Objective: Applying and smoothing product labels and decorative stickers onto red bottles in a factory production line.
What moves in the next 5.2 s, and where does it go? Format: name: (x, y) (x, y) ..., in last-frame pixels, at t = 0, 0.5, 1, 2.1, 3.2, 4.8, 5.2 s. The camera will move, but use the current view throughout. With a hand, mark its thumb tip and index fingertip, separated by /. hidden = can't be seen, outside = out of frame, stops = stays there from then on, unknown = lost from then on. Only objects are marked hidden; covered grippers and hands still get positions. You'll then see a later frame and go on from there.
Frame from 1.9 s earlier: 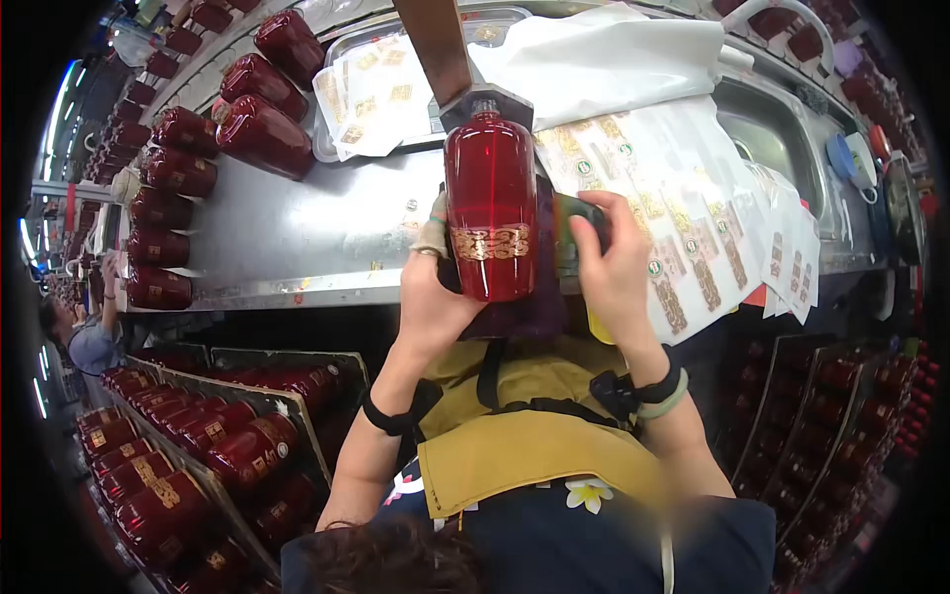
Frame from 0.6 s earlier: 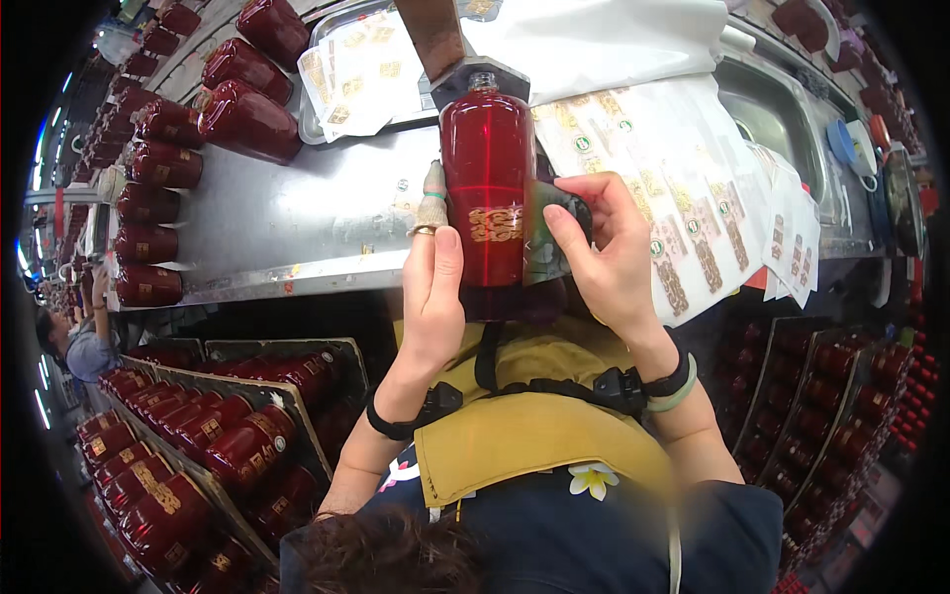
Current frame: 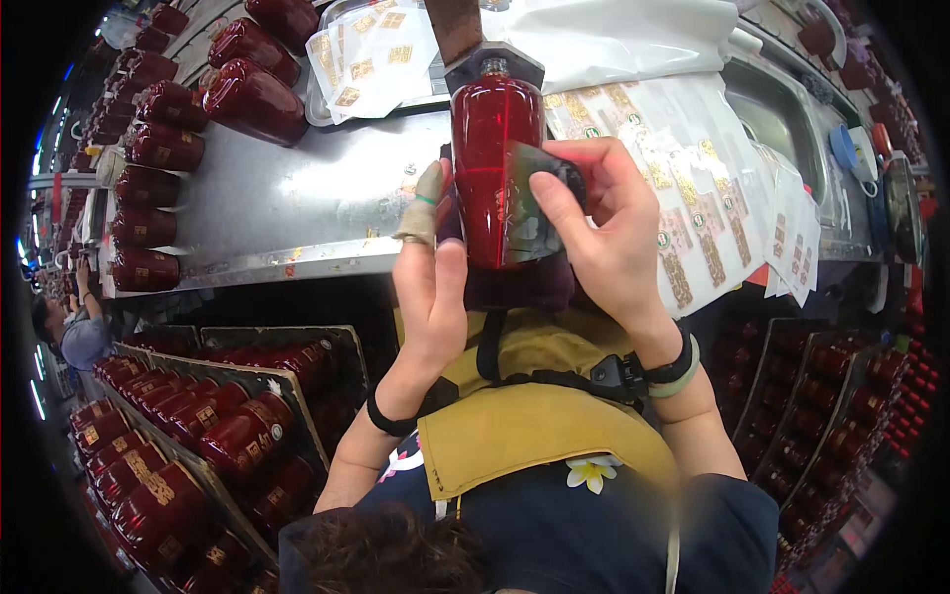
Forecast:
dark green scraper card: (537, 200) (609, 161) (613, 159) (479, 224) (508, 299) (511, 140) (511, 173)
left hand: (457, 235)/(442, 163) (534, 273)/(489, 190) (521, 264)/(502, 188) (503, 254)/(429, 180) (495, 254)/(458, 174) (496, 251)/(440, 191) (506, 254)/(457, 181)
right hand: (537, 179)/(549, 155) (608, 154)/(619, 118) (616, 160)/(628, 128) (504, 236)/(488, 235) (544, 292)/(523, 290) (515, 168)/(509, 151) (542, 201)/(528, 190)

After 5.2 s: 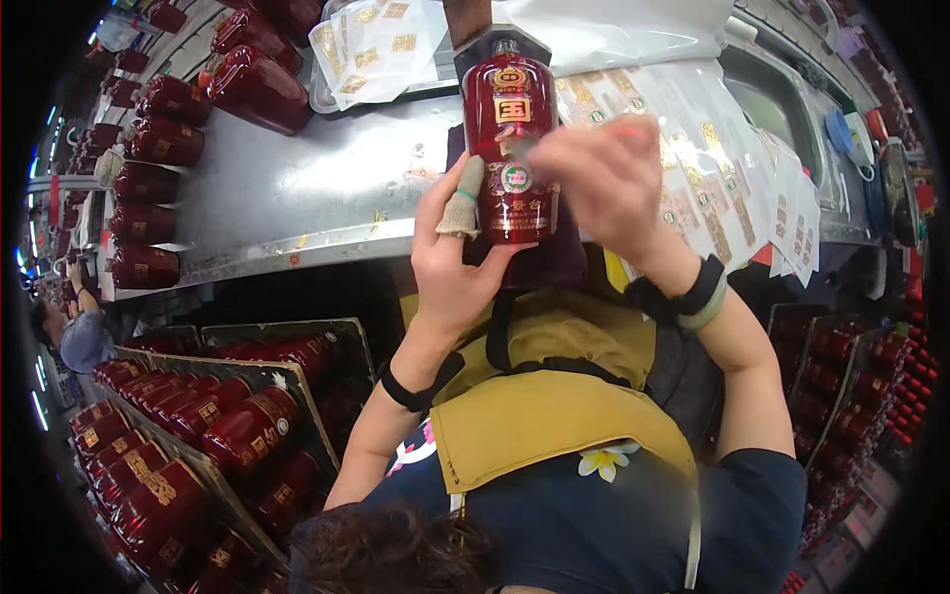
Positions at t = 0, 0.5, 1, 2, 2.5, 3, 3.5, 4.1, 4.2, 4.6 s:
dark green scraper card: (522, 150) (525, 256) (512, 243) (626, 125) (512, 228) (601, 131) (543, 125) (499, 227) (536, 115) (505, 191)
left hand: (516, 235)/(467, 161) (528, 237)/(497, 158) (516, 237)/(480, 163) (517, 237)/(505, 160) (510, 238)/(461, 163) (505, 234)/(537, 184) (501, 225)/(451, 157) (504, 231)/(464, 155) (513, 229)/(454, 151) (505, 225)/(454, 150)
right hand: (554, 178)/(540, 166) (560, 246)/(552, 236) (545, 237)/(536, 234) (612, 127)/(626, 101) (543, 224)/(530, 217) (595, 145)/(600, 129) (544, 159)/(540, 142) (532, 216)/(526, 203) (562, 141)/(555, 126) (540, 189)/(531, 183)

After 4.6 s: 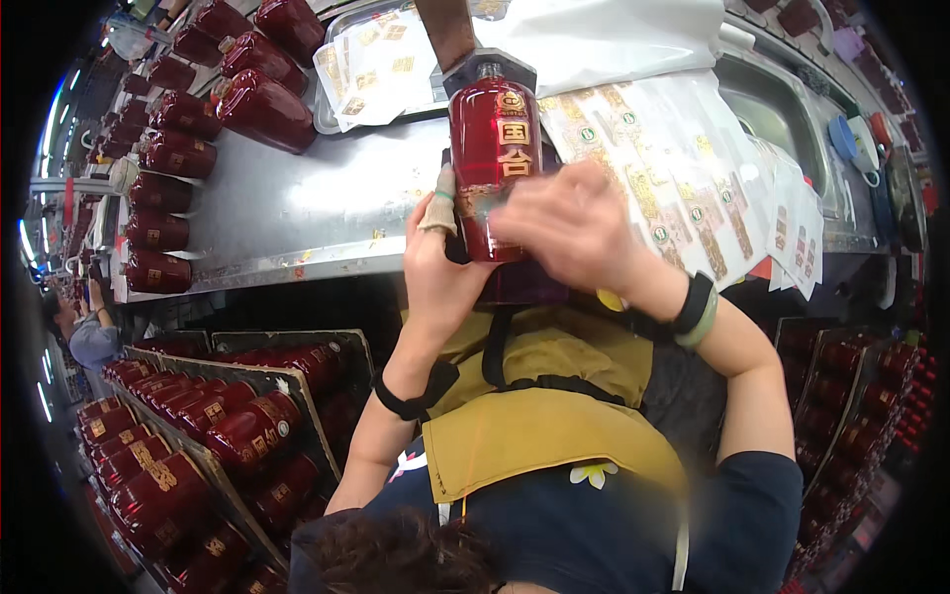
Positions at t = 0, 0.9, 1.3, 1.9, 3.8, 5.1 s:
dark green scraper card: (488, 209) (534, 78) (538, 96) (525, 267) (566, 270) (573, 142)
left hand: (497, 242)/(446, 169) (505, 252)/(435, 176) (489, 252)/(443, 178) (488, 252)/(453, 178) (486, 167)/(493, 112) (485, 133)/(464, 106)
right hand: (523, 208)/(512, 202) (527, 106)/(528, 87) (534, 124)/(528, 113) (549, 264)/(536, 258) (514, 262)/(511, 225) (511, 138)/(535, 93)

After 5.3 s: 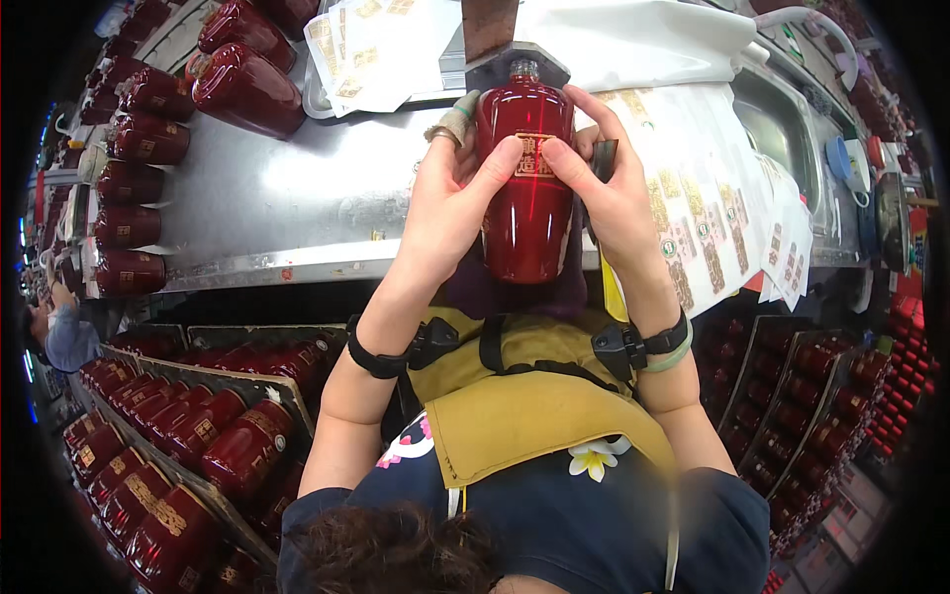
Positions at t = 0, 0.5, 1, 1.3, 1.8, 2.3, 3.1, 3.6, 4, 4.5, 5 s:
red glass bottle: (525, 178) (525, 182) (526, 180) (527, 178) (529, 175) (527, 185) (528, 184) (527, 184) (529, 167) (529, 167) (472, 246)
dark green scraper card: (603, 159) (603, 160) (604, 165) (604, 168) (581, 218) (569, 234) (613, 135) (497, 98) (516, 132) (564, 90) (630, 38)
left hand: (514, 140)/(481, 100) (513, 142)/(482, 101) (514, 148)/(482, 103) (511, 150)/(483, 105) (511, 153)/(480, 102) (514, 154)/(479, 103) (537, 174)/(475, 105) (525, 180)/(453, 112) (367, 200)/(392, 144) (388, 184)/(433, 137) (491, 203)/(479, 173)
right hand: (541, 148)/(563, 96) (539, 152)/(563, 97) (543, 155)/(567, 101) (541, 160)/(566, 106) (581, 187)/(581, 168) (559, 205)/(565, 186) (620, 117)/(615, 100) (547, 123)/(508, 99) (557, 156)/(542, 156) (519, 208)/(489, 198) (624, 41)/outside

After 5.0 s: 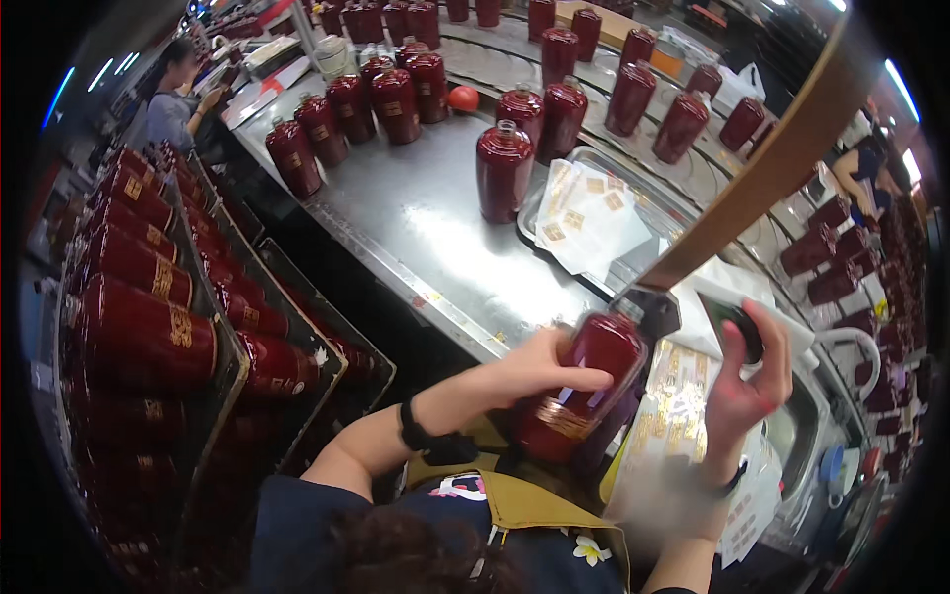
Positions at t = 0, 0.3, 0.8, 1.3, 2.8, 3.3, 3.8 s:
red glass bottle: (582, 383) (389, 150) (361, 121) (370, 130) stops
red glass bottle: (503, 172) (503, 172) (503, 172) (499, 164) (627, 368) (617, 360) (619, 360)
dark green scraper card: (730, 327) (724, 378) (699, 405) (673, 418) (640, 435) (723, 462) (776, 436)
left hand: (606, 368)/(599, 348) (416, 144)/(380, 134) (402, 93)/(347, 98) (525, 174)/(500, 144) (640, 362)/(635, 328) (621, 377)/(619, 324) (619, 372)/(617, 311)
right hand: (727, 326)/(743, 307) (728, 374)/(739, 358) (702, 403)/(712, 393) (686, 419)/(687, 402) (609, 435)/(650, 387) (722, 468)/(725, 443) (781, 417)/(780, 409)

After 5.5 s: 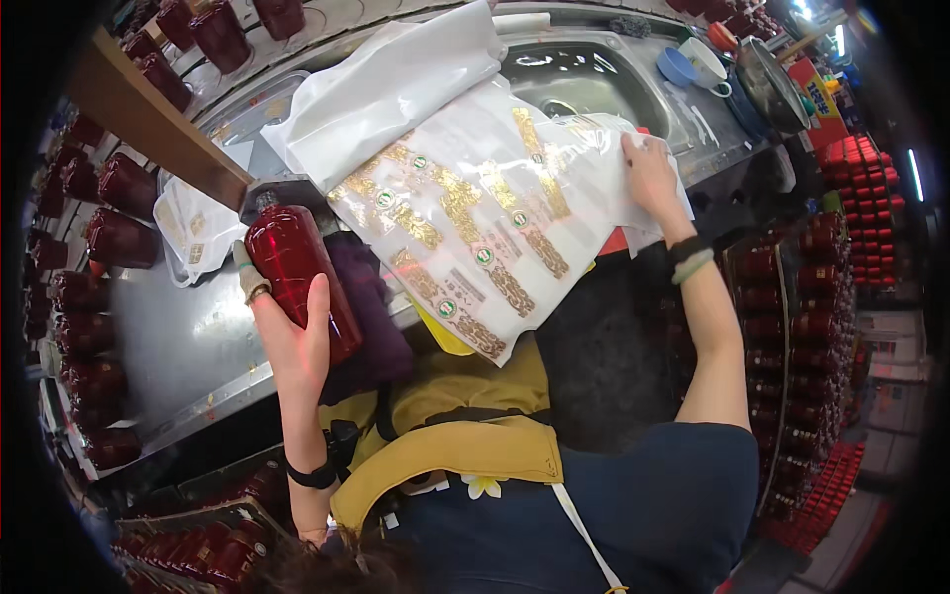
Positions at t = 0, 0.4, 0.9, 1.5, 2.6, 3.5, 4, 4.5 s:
dark green scraper card: hidden hidden (409, 193) (343, 202) (358, 211) (362, 243) (357, 229) (341, 234)
gold lettering decal with emblem: hidden (635, 128) (349, 218) (306, 257) (307, 264) stops
left hand: (316, 277)/(253, 244) (318, 279)/(259, 243) (310, 279)/(271, 241) (311, 272)/(281, 237) (292, 269)/(274, 235) (284, 263)/(272, 237) (287, 263)/(273, 235) (302, 263)/(279, 232)
right hand: (630, 169)/(620, 144) (624, 116)/(631, 120) (361, 208)/(363, 198) (289, 222)/(306, 199) (302, 227)/(314, 200) (308, 261)/(325, 202) (303, 249)/(318, 202) (306, 219)/(312, 189)

